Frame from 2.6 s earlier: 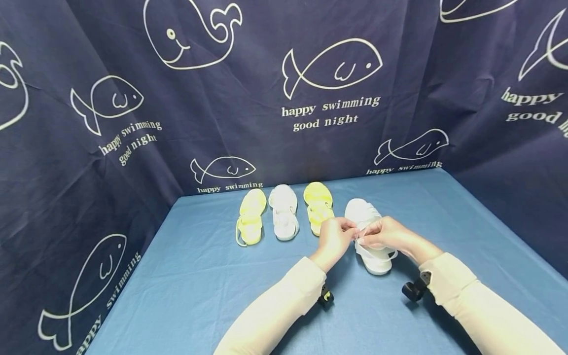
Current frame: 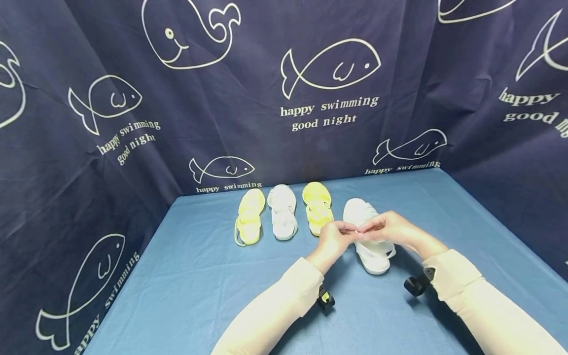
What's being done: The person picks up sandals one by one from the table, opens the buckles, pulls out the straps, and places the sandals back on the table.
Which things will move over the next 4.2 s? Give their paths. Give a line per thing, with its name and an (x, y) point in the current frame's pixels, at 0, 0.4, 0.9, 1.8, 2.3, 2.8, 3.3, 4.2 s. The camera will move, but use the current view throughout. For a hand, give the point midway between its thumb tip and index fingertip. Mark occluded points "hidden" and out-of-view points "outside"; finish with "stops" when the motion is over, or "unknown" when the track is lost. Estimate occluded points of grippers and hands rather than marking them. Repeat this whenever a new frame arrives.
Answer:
right hand: (366, 236) (370, 234) (370, 239) (370, 235) (372, 233) (374, 230) (375, 228) (368, 236)

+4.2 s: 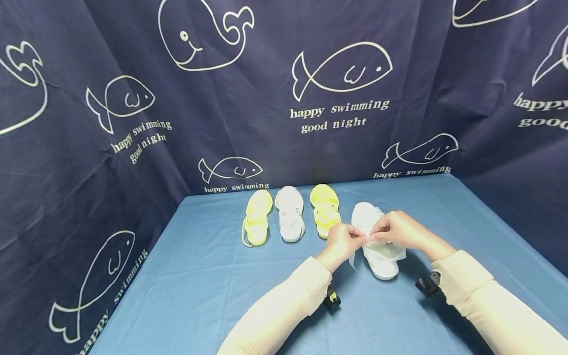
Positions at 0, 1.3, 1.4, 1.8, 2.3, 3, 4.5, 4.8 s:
right hand: (377, 239) (380, 239) (380, 239) (380, 238) (384, 238) (390, 232) (372, 230) (375, 238)

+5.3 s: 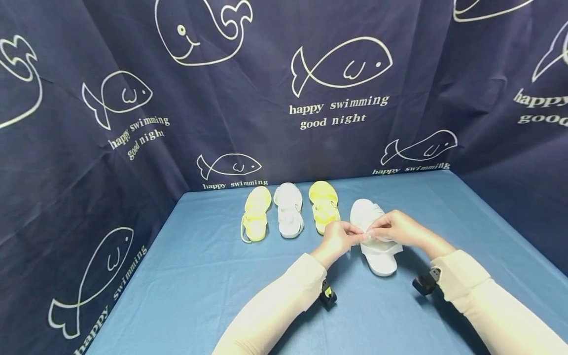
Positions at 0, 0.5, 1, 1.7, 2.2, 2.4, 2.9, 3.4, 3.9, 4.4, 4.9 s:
right hand: (375, 234) (376, 235) (378, 235) (377, 236) (382, 235) (383, 235) (380, 233) (384, 233) (383, 233) (387, 236) (393, 231)

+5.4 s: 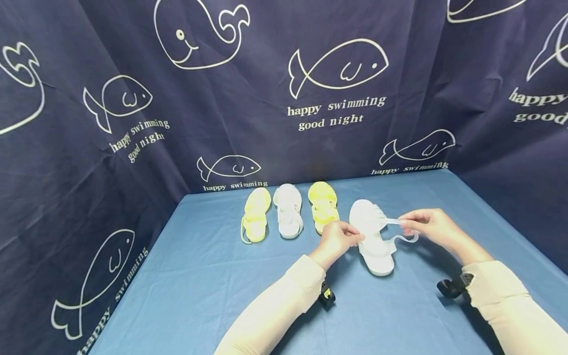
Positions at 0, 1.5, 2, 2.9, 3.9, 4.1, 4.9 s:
white sandal: (372, 237) (372, 237) (371, 237) (372, 237) (371, 235) (371, 234) (367, 226)
left hand: (368, 238) (370, 246) (373, 248) (373, 246) (376, 248) (375, 246) (375, 237)
right hand: (406, 222) (374, 203) (374, 208) (401, 231) (397, 247) (396, 244) (393, 235)

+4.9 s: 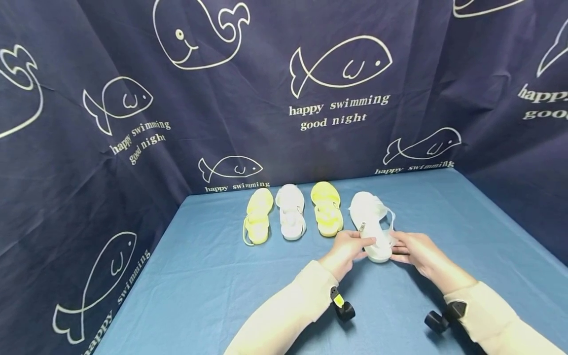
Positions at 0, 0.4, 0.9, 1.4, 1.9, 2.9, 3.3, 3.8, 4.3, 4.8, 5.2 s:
white sandal: (371, 227) (371, 223) (369, 214) (367, 209) stops
left hand: (379, 239) (378, 234) (374, 225) (374, 218) (372, 216) (360, 204) (351, 197) (330, 194) (323, 204) (325, 210) (325, 216)
right hand: (398, 236) (399, 231) (393, 222) (390, 215) (390, 213) (387, 197) (367, 196) (354, 196) (346, 206) (343, 211) (346, 218)

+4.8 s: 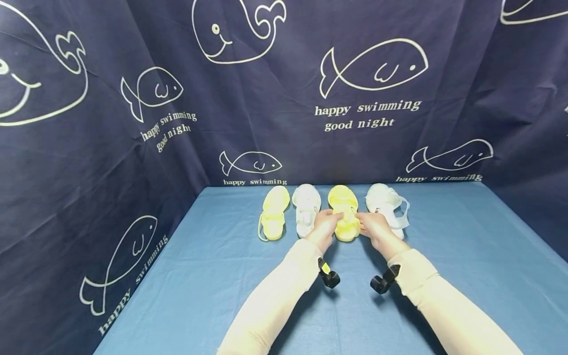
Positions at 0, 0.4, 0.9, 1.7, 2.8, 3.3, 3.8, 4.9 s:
yellow sandal: (345, 213) (346, 219) (347, 226) (349, 232) (350, 241) (351, 245) stops
left hand: (344, 212) (344, 219) (346, 226) (349, 235) (350, 248) (351, 252) (352, 246) (372, 242)
right hand: (363, 216) (365, 223) (367, 231) (369, 240) (370, 252) (372, 256) (374, 262) (376, 261)

